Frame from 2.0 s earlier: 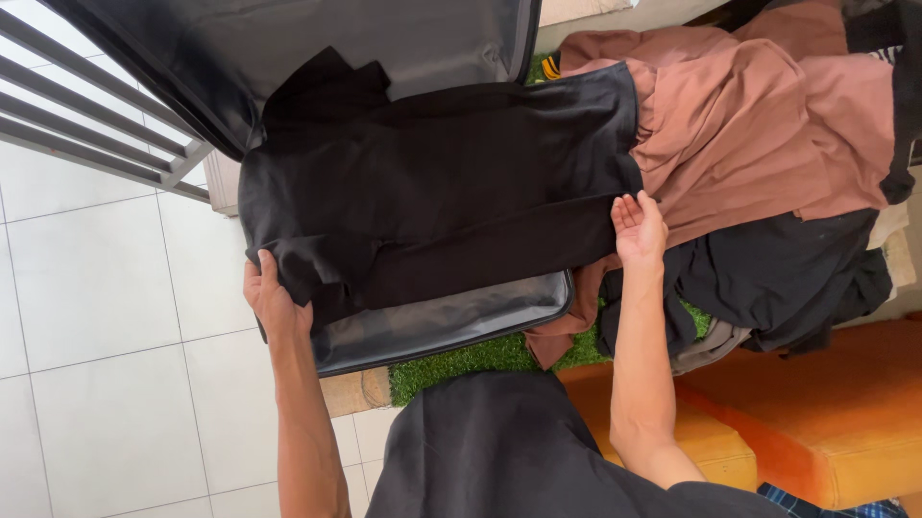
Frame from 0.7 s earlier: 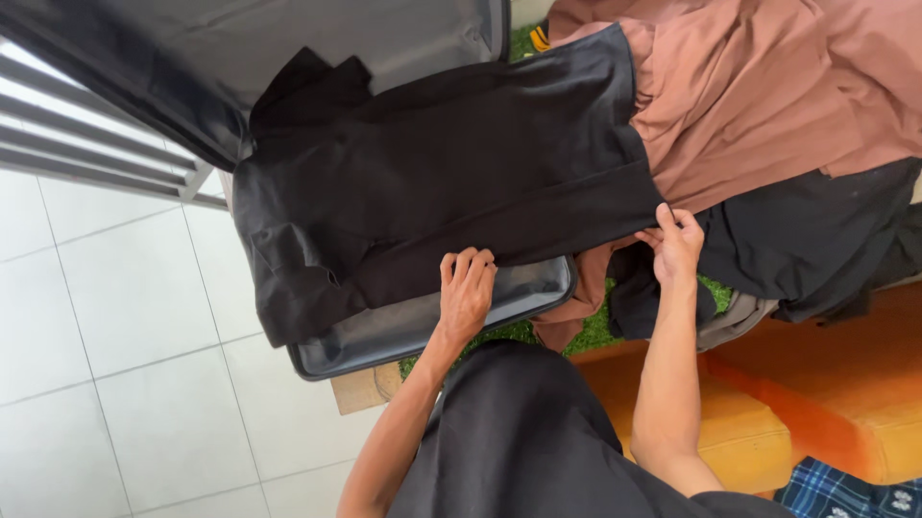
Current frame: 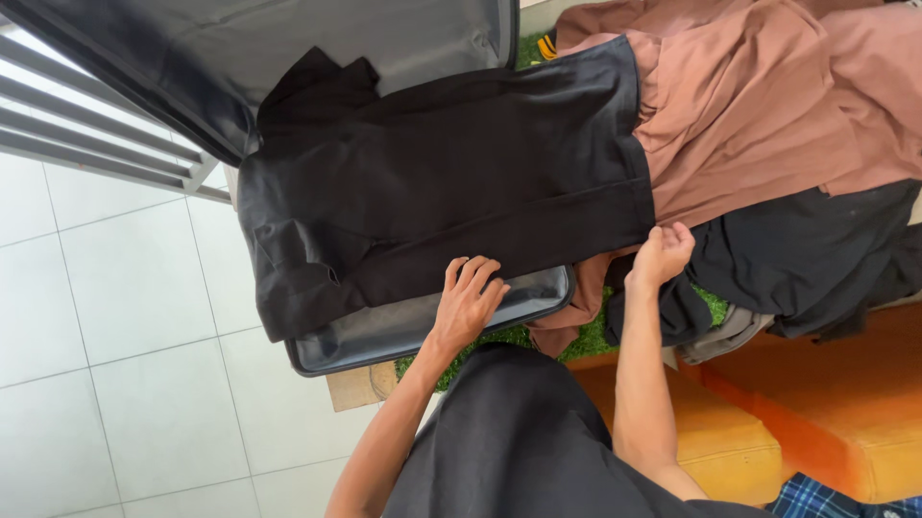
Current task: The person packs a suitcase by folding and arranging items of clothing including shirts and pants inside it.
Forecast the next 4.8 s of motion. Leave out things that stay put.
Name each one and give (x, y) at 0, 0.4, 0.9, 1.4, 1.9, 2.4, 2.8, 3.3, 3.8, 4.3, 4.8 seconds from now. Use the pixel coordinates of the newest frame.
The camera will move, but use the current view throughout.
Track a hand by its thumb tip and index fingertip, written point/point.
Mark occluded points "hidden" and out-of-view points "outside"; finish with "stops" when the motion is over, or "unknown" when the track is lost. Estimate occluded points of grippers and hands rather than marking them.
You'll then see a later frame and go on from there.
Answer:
black T-shirt: (444, 184) (440, 178) (433, 187) (414, 197) (400, 209) (380, 214) (363, 215) (385, 204) (374, 202) (400, 196) (388, 194)
left hand: (503, 291)/(499, 280) (525, 253)/(519, 209) (468, 276)/(459, 239) (288, 336)/(267, 339) (261, 341)/(256, 338) (262, 344)/(250, 323) (252, 349)/(240, 329) (261, 338)/(257, 326) (248, 339)/(240, 327) (296, 183)/(268, 152) (246, 176)/(242, 168)
right hand: (658, 227)/(678, 220) (545, 222)/(559, 190) (592, 232)/(616, 203) (487, 250)/(488, 240) (402, 305)/(395, 301) (332, 318)/(340, 285) (308, 260)/(297, 235) (320, 182)/(333, 186) (313, 198)/(314, 169) (346, 205)/(358, 171) (354, 200)/(359, 191)

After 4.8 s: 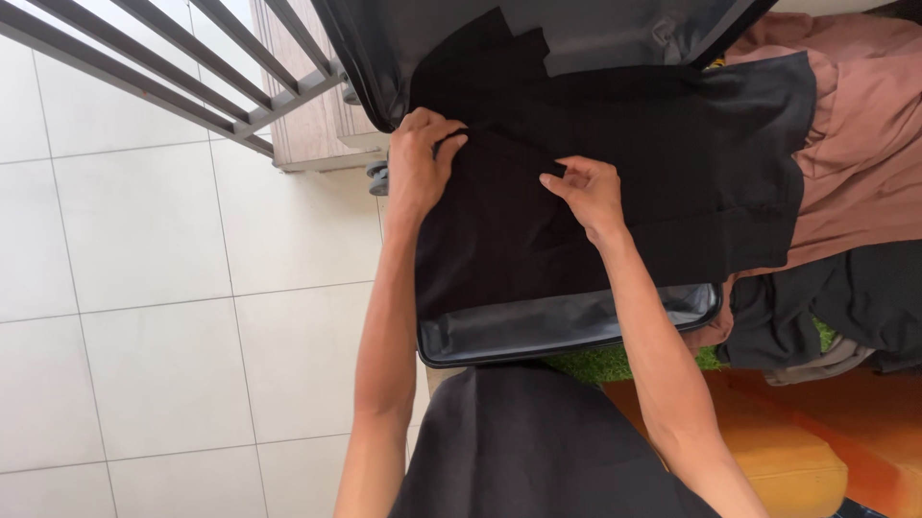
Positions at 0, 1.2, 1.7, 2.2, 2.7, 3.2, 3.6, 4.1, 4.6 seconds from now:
black T-shirt: (605, 176) (587, 184) (586, 187) (586, 187) (588, 182) (591, 184) (586, 188) (587, 189) (599, 186)
left hand: (461, 135)/(460, 125) (434, 288)/(432, 277) (414, 310)/(430, 281) (431, 219)/(419, 203) (426, 226)/(419, 208) (416, 241)/(407, 204) (420, 235)/(401, 216) (496, 209)/(462, 177) (491, 206)/(455, 177)
right hand: (543, 176)/(546, 167) (543, 278)/(541, 269) (544, 275)/(535, 269) (526, 222)/(526, 217) (546, 208)/(542, 205) (517, 234)/(523, 220) (525, 213)/(531, 210) (527, 227)/(534, 217) (534, 228)/(538, 217)

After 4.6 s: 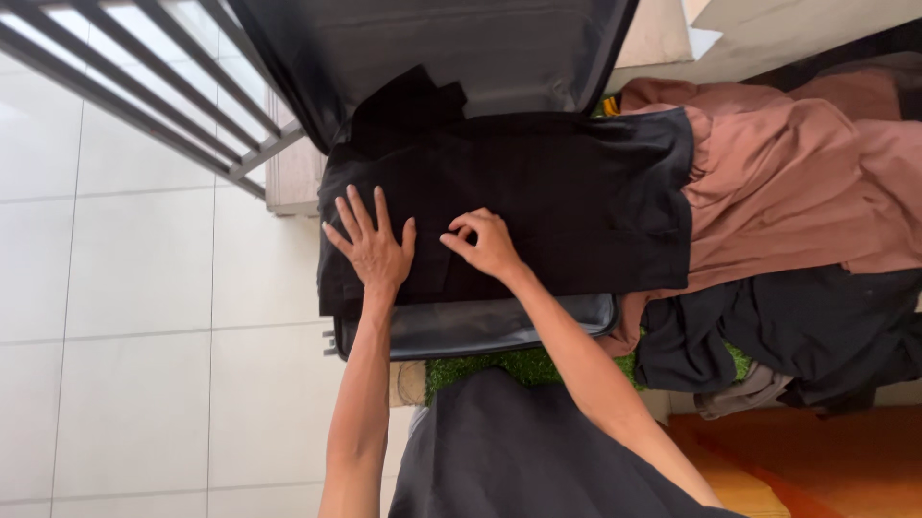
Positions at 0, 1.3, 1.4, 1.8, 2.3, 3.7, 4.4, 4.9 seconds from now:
left hand: (409, 219)/(376, 190) (393, 152)/(359, 131) (394, 138)/(362, 116) (403, 119)/(375, 83) (393, 86)/(381, 79) (345, 148)/(326, 164) (358, 239)/(348, 250) (313, 208)/(313, 208)
right hand: (446, 239)/(452, 231) (613, 154)/(616, 151) (623, 142)/(627, 138) (616, 134)/(613, 111) (619, 130)/(627, 125) (675, 155)/(684, 153) (645, 210)/(659, 205) (644, 205)/(662, 201)

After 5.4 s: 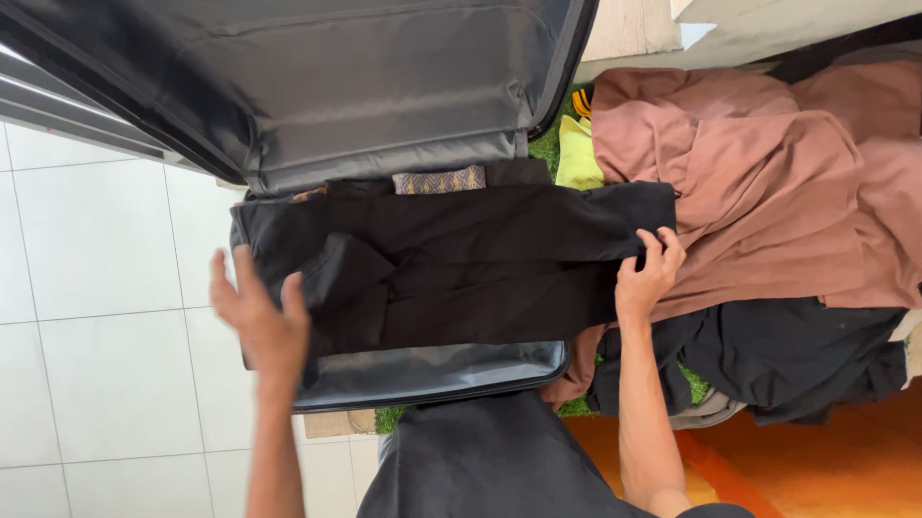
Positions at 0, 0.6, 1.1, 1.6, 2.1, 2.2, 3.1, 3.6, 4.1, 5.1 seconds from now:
black T-shirt: (449, 266) (452, 265) (445, 268) (437, 269) (441, 264) (440, 263) (444, 264) (442, 262) (436, 266) (428, 270)
left hand: (291, 277)/(241, 250) (529, 250)/(533, 235) (545, 265)/(533, 246) (538, 197)/(534, 187) (530, 180)/(526, 182) (529, 177)/(526, 179) (591, 262)/(580, 208) (497, 235)/(489, 206) (403, 239)/(360, 212) (243, 210)/(252, 193)
right hand: (636, 256)/(641, 234) (665, 229)/(672, 222) (667, 261)/(664, 248) (623, 219)/(636, 204) (645, 203)/(660, 180) (640, 193)/(665, 171) (594, 214)/(622, 186) (543, 214)/(561, 183) (453, 242)/(478, 205) (339, 308)/(334, 268)

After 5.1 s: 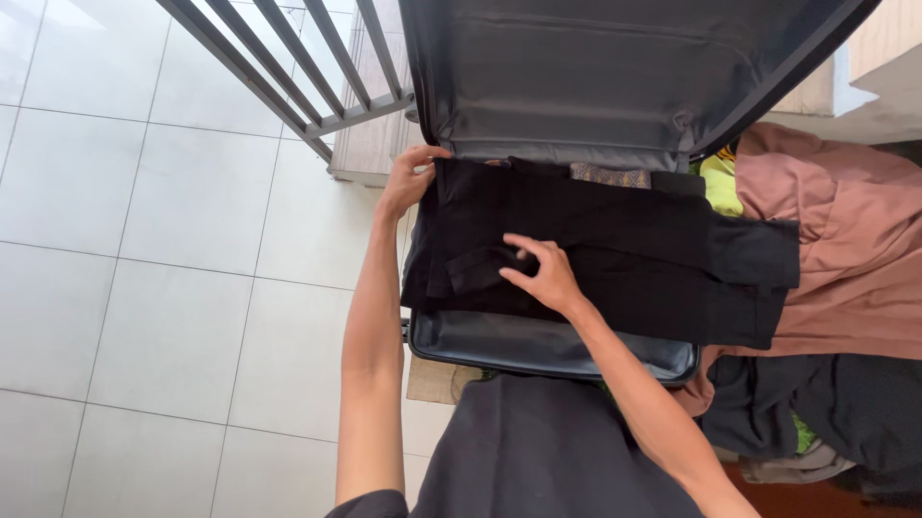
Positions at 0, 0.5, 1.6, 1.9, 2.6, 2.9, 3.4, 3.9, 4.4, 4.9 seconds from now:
left hand: (431, 170)/(447, 156) (497, 267)/(497, 214) (475, 311)/(477, 310) (481, 294)/(488, 276) (484, 238)/(491, 212) (472, 242)/(475, 207) (478, 215)/(473, 174) (474, 232)/(473, 192) (476, 233)/(471, 203) (509, 229)/(498, 192)
right hand: (504, 274)/(508, 236) (537, 300)/(518, 281) (566, 305)/(557, 293) (568, 291)/(564, 278) (566, 206)/(557, 201) (557, 231)/(550, 199) (559, 202)/(552, 184) (552, 234)/(553, 201) (551, 232)/(561, 205) (518, 233)/(548, 196)

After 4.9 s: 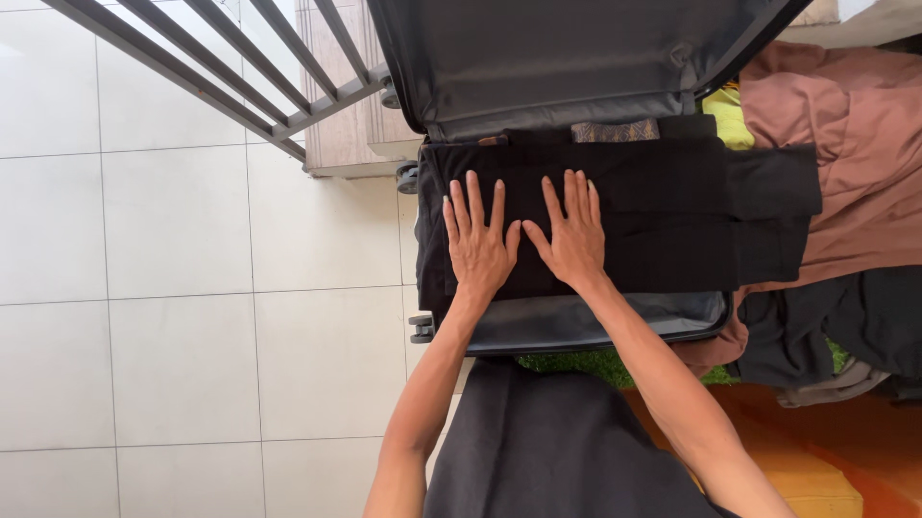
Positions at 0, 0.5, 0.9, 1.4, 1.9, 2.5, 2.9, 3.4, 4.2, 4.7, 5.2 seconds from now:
black T-shirt: (612, 216) (617, 217) (619, 217) (591, 209) (607, 213) (624, 218) (636, 210) (655, 213) (607, 221) (602, 221) (599, 220)
left hand: (516, 220)/(499, 183) (474, 222)/(438, 188) (430, 232)/(397, 214) (612, 247)/(592, 217) (758, 288)/(763, 224) (794, 236)/(804, 198) (806, 269)/(844, 217) (899, 279)/(893, 224) (770, 210)/(760, 173) (755, 214)/(744, 171) (766, 218)/(770, 166)
right hand: (525, 222)/(549, 178) (557, 234)/(581, 193) (609, 263)/(616, 233) (736, 284)/(723, 285) (769, 251)/(751, 250) (745, 252)/(731, 236) (773, 222)/(750, 206) (816, 210)/(783, 192) (812, 212)/(779, 186) (757, 242)/(744, 220) (768, 202)/(727, 208)

